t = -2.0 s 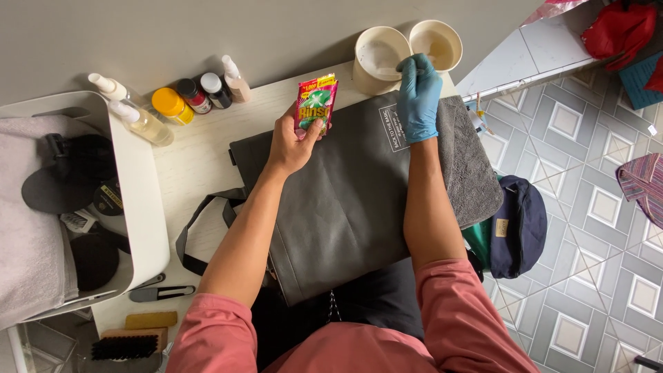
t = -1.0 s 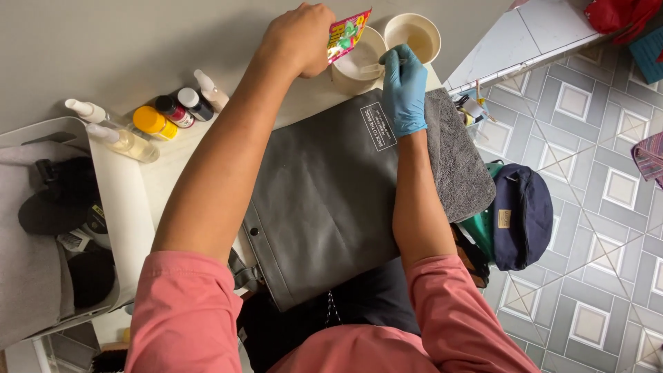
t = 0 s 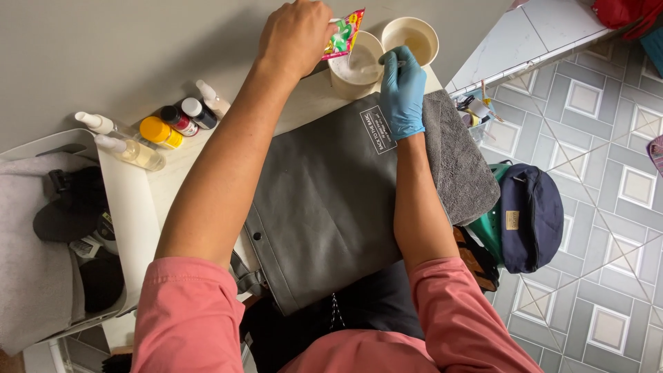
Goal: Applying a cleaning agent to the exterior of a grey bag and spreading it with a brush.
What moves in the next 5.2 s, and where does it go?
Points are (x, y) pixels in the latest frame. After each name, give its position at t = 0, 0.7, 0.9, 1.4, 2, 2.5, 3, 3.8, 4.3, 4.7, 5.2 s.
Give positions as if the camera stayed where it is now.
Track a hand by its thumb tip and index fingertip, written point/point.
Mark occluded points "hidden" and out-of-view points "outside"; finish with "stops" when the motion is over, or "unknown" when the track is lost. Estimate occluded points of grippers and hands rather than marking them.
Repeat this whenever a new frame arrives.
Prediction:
red and green detergent sachet: (342, 35) (330, 39) (328, 48) (326, 54) (302, 61) (259, 91) (246, 89) (249, 94) (254, 78) stops
white toothbrush: (377, 66) (383, 64) (382, 65) (380, 65) (379, 63) (371, 65) (374, 65) (380, 64) (378, 64) (364, 72) (369, 64)
left hand: (335, 28)/(315, 35) (316, 37)/(293, 54) (314, 49)/(299, 66) (311, 56)/(314, 60) (288, 62)/(292, 61) (253, 99)/(250, 108) (254, 110)/(260, 102) (268, 119)/(252, 79) (253, 81)/(249, 84) (259, 83)/(247, 87) (273, 182)/(223, 150)
right hand: (394, 53)/(386, 62) (400, 51)/(391, 61) (393, 53)/(385, 60) (393, 53)/(385, 61) (391, 53)/(383, 61) (385, 54)/(378, 62) (384, 56)/(376, 65) (391, 55)/(383, 62) (386, 56)/(378, 64) (375, 60)/(369, 67) (377, 61)/(370, 62)

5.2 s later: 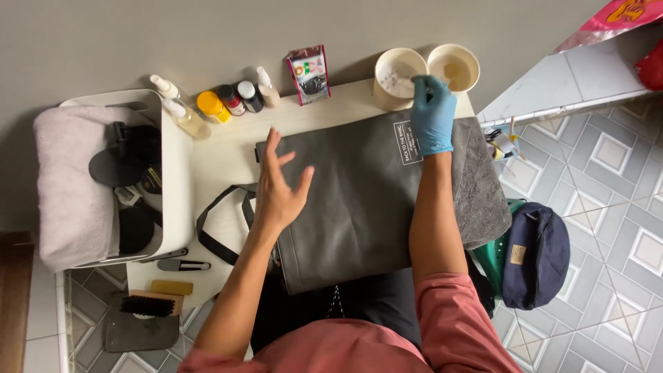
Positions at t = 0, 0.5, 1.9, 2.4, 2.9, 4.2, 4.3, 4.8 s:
white toothbrush: (412, 81) (427, 78) (428, 80) (416, 83) (409, 113) (380, 167) (408, 148) (381, 152)
left hand: (309, 168)/(273, 131) (288, 225)/(276, 198) (257, 222)/(244, 197) (257, 224)/(245, 201) (256, 218)/(249, 199) (273, 213)/(263, 189) stops
right hand: (421, 80)/(414, 79) (430, 79)/(427, 78) (440, 81)/(435, 91) (430, 81)/(420, 82) (434, 131)/(420, 117) (392, 185)/(387, 171) (411, 173)/(406, 156) (384, 170)/(380, 160)

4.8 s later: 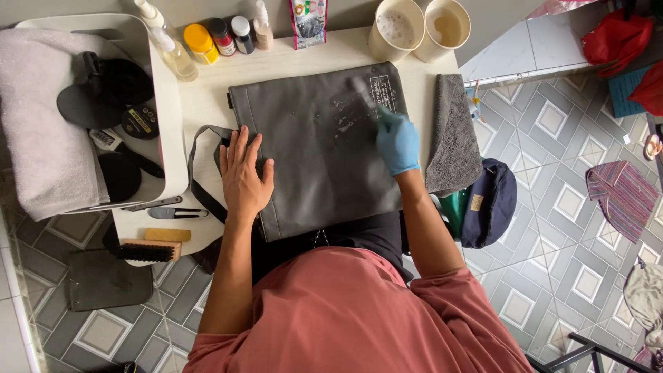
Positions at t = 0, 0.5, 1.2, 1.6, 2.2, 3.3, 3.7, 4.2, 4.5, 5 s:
white toothbrush: (373, 105) (424, 31) (416, 39) (405, 98) (386, 98) (398, 105) (399, 121) (395, 123) (396, 112) (419, 47)
right hand: (374, 123)/(371, 113) (433, 41)/(424, 30) (431, 52)/(423, 41) (407, 117)/(404, 103) (381, 111)/(378, 96) (390, 130)/(384, 115) (399, 143)/(397, 127) (395, 141)/(393, 127) (392, 130)/(390, 116) (424, 57)/(419, 46)

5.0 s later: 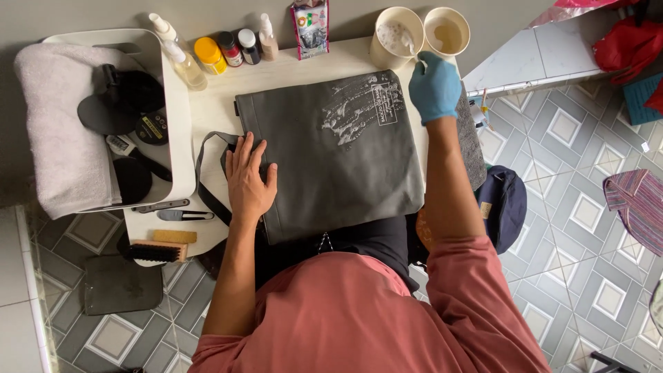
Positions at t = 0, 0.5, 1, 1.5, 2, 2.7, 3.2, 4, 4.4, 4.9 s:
white toothbrush: (416, 55) (408, 50) (329, 121) (358, 95) (282, 128) (278, 107) (264, 115) (298, 126) (301, 108) (276, 120)
left hand: (273, 163)/(265, 142) (271, 164)/(262, 143) (271, 167)/(263, 145) (270, 168)/(262, 145) (269, 168)/(261, 146) (256, 169)/(251, 145) (256, 171)/(249, 145) (256, 171)/(249, 143) (246, 174)/(232, 141) (237, 179)/(215, 142)
right hand: (422, 64)/(417, 54) (411, 61)/(405, 54) (345, 132)/(342, 122) (352, 120)/(349, 107) (300, 134)/(296, 124) (286, 131)/(279, 116) (277, 130)/(267, 116) (311, 142)/(302, 129) (313, 131)/(306, 119) (292, 137)/(282, 127)

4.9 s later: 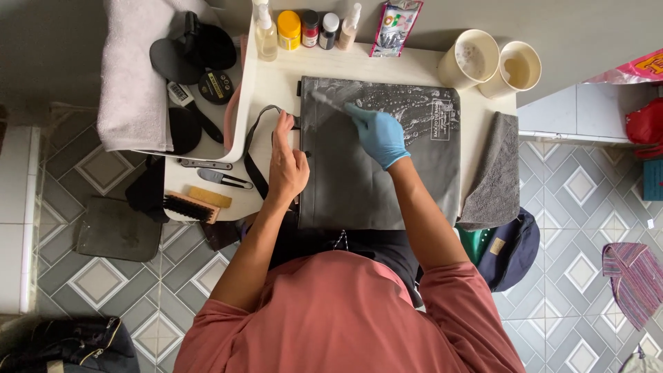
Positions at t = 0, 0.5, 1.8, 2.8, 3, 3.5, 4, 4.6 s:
white toothbrush: (339, 107) (331, 145) (339, 117) (489, 70) (485, 65) (462, 99) (357, 160) (400, 125)
left hand: (291, 154)/(283, 113) (295, 140)/(281, 112) (293, 139)/(278, 111) (297, 140)/(282, 113) (298, 140)/(284, 113) (301, 139)/(287, 113) (304, 140)/(294, 113) (305, 140)/(297, 114)
right hand: (349, 127)/(341, 115) (350, 143)/(340, 136) (354, 130)/(346, 120) (489, 80)/(494, 74) (500, 68)/(495, 77) (469, 109)/(465, 101) (377, 168)/(373, 158) (405, 141)/(404, 134)

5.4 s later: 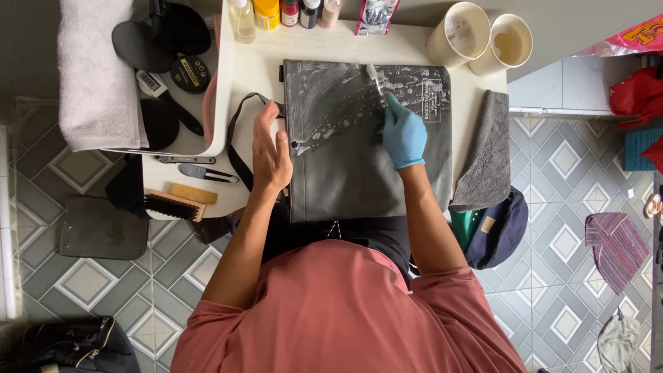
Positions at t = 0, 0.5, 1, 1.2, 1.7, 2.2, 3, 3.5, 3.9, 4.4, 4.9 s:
white toothbrush: (380, 90) (313, 138) (321, 125) (318, 125) (319, 170) (333, 148) (353, 137) (339, 98) (327, 85) (311, 83) (333, 115)
right hand: (383, 115)/(379, 100) (335, 137)/(328, 125) (341, 141)/(330, 129) (339, 145)/(330, 135) (341, 166)/(330, 159) (353, 160)/(342, 150) (369, 157)/(365, 145) (347, 116)/(346, 110) (330, 104)/(324, 91) (324, 98)/(319, 85) (352, 126)/(350, 117)

